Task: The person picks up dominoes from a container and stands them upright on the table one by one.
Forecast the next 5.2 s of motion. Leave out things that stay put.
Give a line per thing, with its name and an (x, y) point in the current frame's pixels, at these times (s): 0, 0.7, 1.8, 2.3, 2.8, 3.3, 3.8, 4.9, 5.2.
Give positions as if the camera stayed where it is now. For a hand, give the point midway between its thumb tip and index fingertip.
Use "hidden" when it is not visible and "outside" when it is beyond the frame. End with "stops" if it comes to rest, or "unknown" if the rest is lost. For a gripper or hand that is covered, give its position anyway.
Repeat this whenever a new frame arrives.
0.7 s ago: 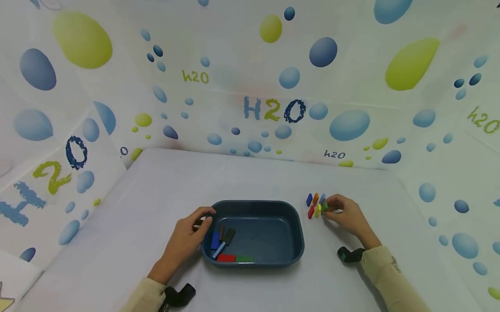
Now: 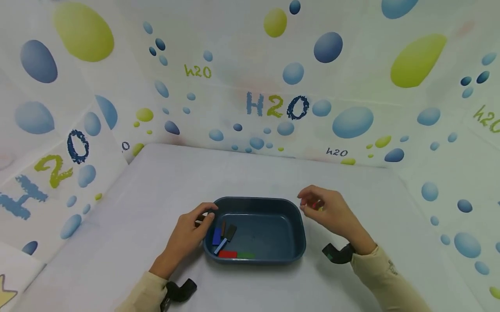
green domino: (246, 256) (246, 256) (246, 256) (241, 250) (240, 250) (240, 244) (241, 243) (241, 241) (240, 238)
right hand: (295, 204) (250, 219) (238, 254) (235, 252) (233, 250) (234, 247) (236, 246) (235, 243) (233, 240)

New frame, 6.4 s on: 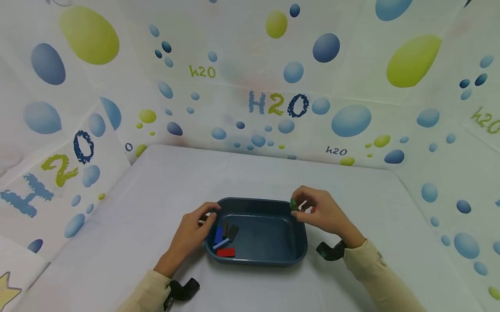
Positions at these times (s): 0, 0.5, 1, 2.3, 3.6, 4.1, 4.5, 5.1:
green domino: (294, 205) (313, 207) (317, 214) (315, 220) hidden hidden (314, 222) (314, 222)
right hand: (286, 208) (305, 210) (309, 216) (308, 222) (270, 206) (230, 216) (218, 231) (215, 244)

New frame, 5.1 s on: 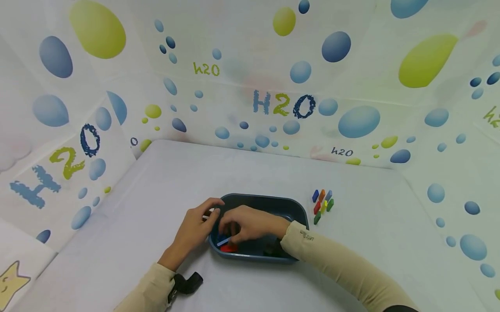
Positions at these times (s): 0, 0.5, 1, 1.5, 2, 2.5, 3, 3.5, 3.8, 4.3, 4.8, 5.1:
light blue domino: (223, 242) (224, 244) (226, 242) (226, 241) (231, 231) (241, 220) (248, 214) (265, 209) (277, 208) (295, 207) (311, 207) (320, 209)
right hand: (218, 238) (218, 243) (220, 244) (219, 242) (224, 233) (234, 223) (241, 217) (258, 213) (270, 211) (288, 209) (304, 210) (312, 210)

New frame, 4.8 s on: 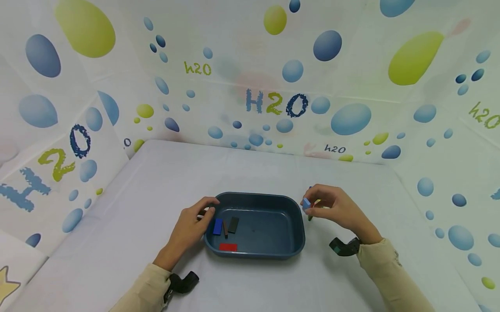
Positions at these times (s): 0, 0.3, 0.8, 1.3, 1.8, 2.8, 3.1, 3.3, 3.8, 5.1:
light blue domino: (305, 204) (314, 205) (322, 206) (321, 210) stops
right hand: (299, 207) (307, 207) (314, 208) (313, 212) (313, 215) (317, 214) (330, 209) (329, 200) (277, 197) (228, 223)

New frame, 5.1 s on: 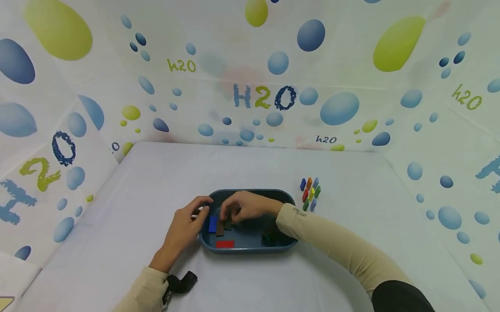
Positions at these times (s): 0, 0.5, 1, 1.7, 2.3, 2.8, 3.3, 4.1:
black domino: (228, 224) (229, 223) (225, 223) (228, 217) (251, 203) (273, 194) (298, 192) (320, 192)
right hand: (222, 221) (222, 224) (219, 224) (221, 218) (243, 207) (266, 197) (291, 192) (313, 190)

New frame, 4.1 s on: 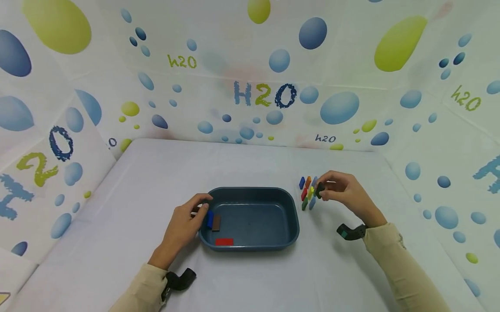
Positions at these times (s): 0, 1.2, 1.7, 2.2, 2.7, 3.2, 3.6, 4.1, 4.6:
black domino: (320, 191) (322, 200) (321, 202) (321, 203) (321, 203) (323, 198) stops
right hand: (312, 189) (315, 199) (314, 201) (314, 202) (314, 202) (322, 198) (317, 184) (293, 175) (264, 181)

